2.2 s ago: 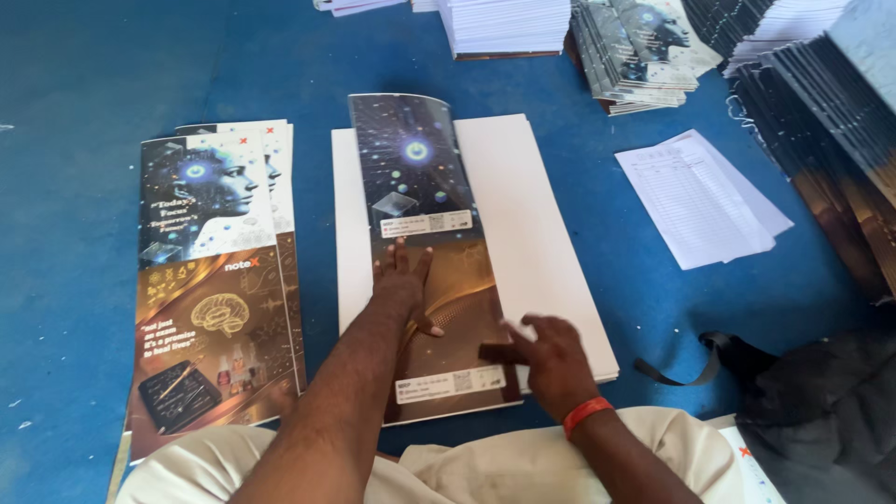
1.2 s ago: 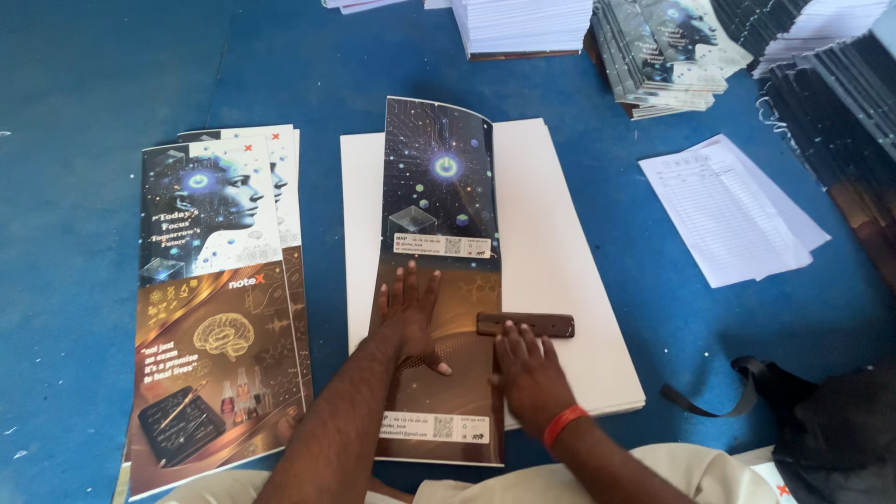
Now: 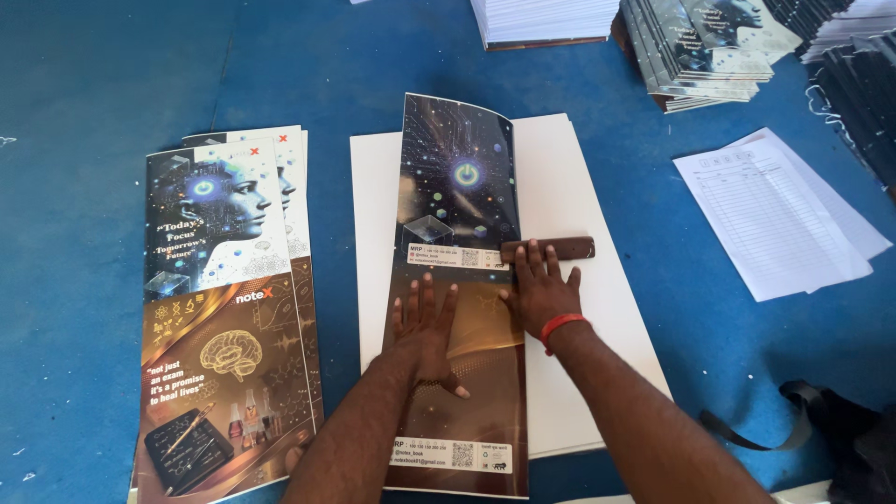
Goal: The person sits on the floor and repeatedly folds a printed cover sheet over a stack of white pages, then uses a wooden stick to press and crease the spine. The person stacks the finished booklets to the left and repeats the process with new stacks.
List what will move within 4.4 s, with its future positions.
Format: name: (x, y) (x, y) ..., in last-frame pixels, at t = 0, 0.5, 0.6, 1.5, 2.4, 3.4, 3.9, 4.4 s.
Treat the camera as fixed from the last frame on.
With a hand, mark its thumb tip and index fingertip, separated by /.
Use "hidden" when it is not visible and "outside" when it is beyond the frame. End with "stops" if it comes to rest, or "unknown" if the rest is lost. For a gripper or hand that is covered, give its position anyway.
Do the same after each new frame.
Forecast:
brown wooden stick: (547, 249) (548, 228) (549, 226) (531, 241) (543, 178) (568, 158) (604, 181) (626, 186)
right hand: (502, 293)/(522, 247) (503, 271)/(524, 227) (503, 267)/(524, 223) (503, 291)/(505, 251) (501, 211)/(513, 177) (549, 171)/(542, 151) (575, 199)/(569, 182) (518, 347)/(522, 326)

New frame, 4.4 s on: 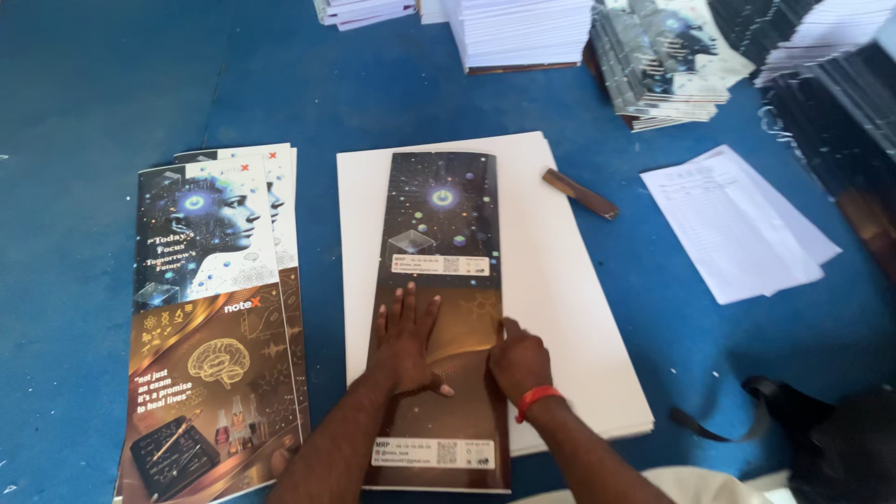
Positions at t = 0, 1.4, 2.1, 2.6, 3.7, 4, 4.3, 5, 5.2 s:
brown wooden stick: (580, 195) (580, 195) (580, 195) (580, 195) (580, 195) (580, 195) (580, 195) (592, 178) (584, 172)
printed notebook cover sheet: (440, 288) (458, 292) (340, 261) (215, 291) (218, 284) stops
left hand: (452, 396)/(436, 293) (415, 362)/(417, 353) (296, 319)/(273, 290) (151, 373)/(96, 362) (419, 446)/(420, 400) (424, 451)/(433, 408) (428, 448)/(430, 400) (432, 438)/(439, 379) (434, 437)/(437, 380)
right hand: (498, 342)/(503, 322) (535, 412)/(536, 398) (536, 423)/(536, 404) (532, 427)/(531, 412) (539, 438)/(533, 422) (531, 448)/(526, 431) (535, 431)/(530, 417) (574, 212)/(581, 188) (568, 192)/(578, 164)

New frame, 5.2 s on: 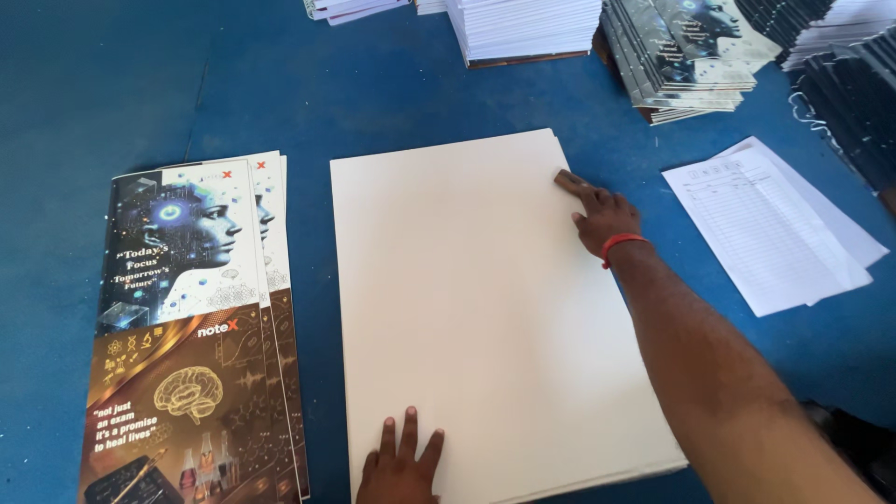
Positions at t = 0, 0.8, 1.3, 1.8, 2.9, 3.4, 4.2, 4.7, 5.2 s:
brown wooden stick: (594, 197) (606, 202) (680, 290) (718, 368) stops
printed notebook cover sheet: (475, 300) (475, 300) (475, 300) (475, 300) (521, 313) (507, 304) (483, 289) (485, 285) (485, 292)
left hand: (439, 499)/(441, 431) (435, 497)/(442, 435) (430, 467)/(442, 428) (431, 484)/(449, 427) (462, 424)/(446, 364) (460, 430)/(457, 360) (470, 336)/(454, 286) (466, 339)/(450, 286) (406, 302)/(387, 293)
right hand: (577, 217)/(586, 188) (601, 226)/(606, 185) (681, 308)/(676, 279) (622, 360)/(638, 357) (715, 320)/(724, 297) (506, 414)/(509, 356) (408, 456)/(412, 399) (453, 286)/(467, 221) (442, 303)/(462, 236)

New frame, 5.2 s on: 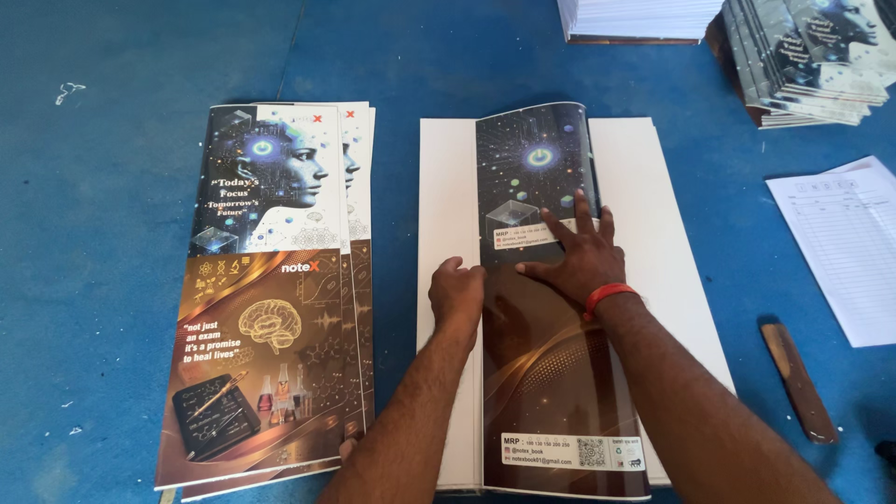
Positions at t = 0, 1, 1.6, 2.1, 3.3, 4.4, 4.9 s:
brown wooden stick: (798, 381) (798, 381) (798, 381) (798, 381) (767, 322) (615, 262) (621, 273)
printed notebook cover sheet: (549, 273) (543, 276) (546, 278) (538, 273) (531, 272) stops
left hand: (480, 271)/(457, 260) (478, 278)/(459, 266) (511, 283)/(505, 254) (503, 300)/(510, 261) (502, 300)/(524, 260) (514, 306)/(529, 265) (508, 306)/(527, 265)
right hand: (517, 277)/(544, 212) (512, 280)/(539, 221) (513, 277)/(539, 222) (540, 272)/(552, 228) (747, 320)/(746, 311) (580, 275)/(571, 259) (593, 285)/(580, 269)

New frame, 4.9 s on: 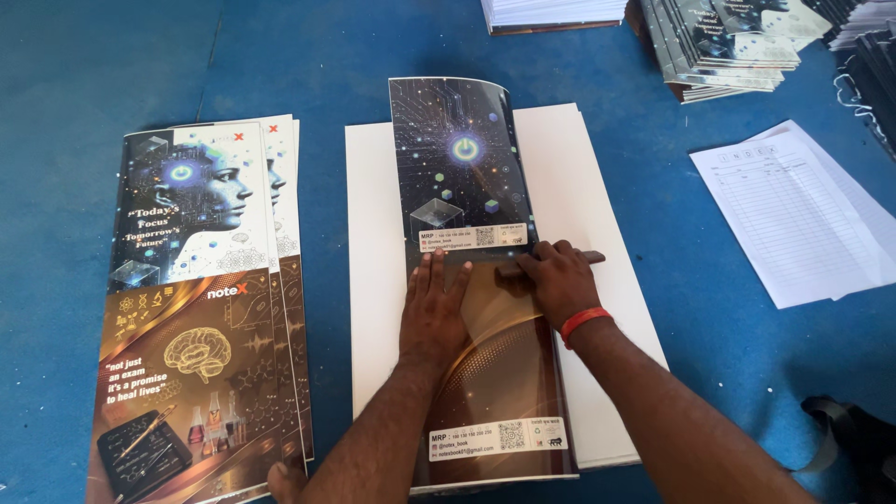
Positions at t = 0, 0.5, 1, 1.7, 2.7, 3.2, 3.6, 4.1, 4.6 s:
brown wooden stick: (552, 262) (564, 291) (576, 322) (595, 361) (616, 425) (622, 463) (624, 492) (590, 376) (566, 315)
printed notebook cover sheet: (476, 269) (475, 268) (476, 270) (477, 267) (476, 271) (475, 273) (479, 273) (462, 287) (455, 288)
left hand: (452, 305)/(466, 261) (449, 307)/(466, 263) (446, 306)/(467, 264) (447, 304)/(467, 266) (449, 303)/(466, 266) (449, 306)/(467, 268) (450, 307)/(468, 268) (446, 310)/(451, 281) (447, 321)/(444, 283)
right hand: (533, 275)/(520, 261) (548, 301)/(532, 289) (558, 326)/(543, 314) (587, 363)/(555, 344) (609, 426)/(574, 405) (608, 452)/(576, 439) (603, 477)/(579, 477) (582, 363)/(569, 353) (556, 315)/(532, 297)

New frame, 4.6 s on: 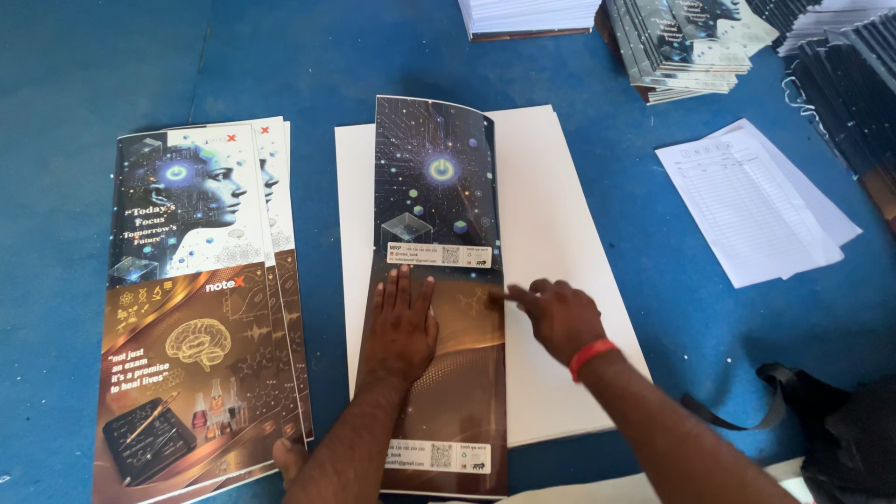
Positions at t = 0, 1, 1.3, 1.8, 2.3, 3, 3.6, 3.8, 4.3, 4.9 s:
brown wooden stick: (539, 301) (530, 252) (529, 236) (528, 208) (524, 182) (519, 157) (542, 153) (579, 178) (646, 284) (683, 347)
printed notebook cover sheet: (438, 280) (438, 277) (438, 276) (438, 277) (436, 275) (438, 274) (436, 272) (435, 273) (434, 282) (441, 311)
left hand: (431, 311)/(427, 275) (430, 311)/(425, 274) (431, 310)/(425, 273) (431, 310)/(426, 273) (430, 310)/(423, 273) (430, 309)/(424, 271) (429, 308)/(423, 271) (429, 308)/(424, 271) (429, 315)/(423, 276) (527, 461)/(477, 397)
right hand: (533, 303)/(511, 287) (523, 262)/(504, 235) (525, 244)/(505, 219) (522, 214)/(504, 194) (521, 188)/(500, 169) (501, 160)/(495, 142) (529, 158)/(534, 140) (565, 179)/(573, 160) (630, 282)/(642, 259) (583, 384)/(588, 361)

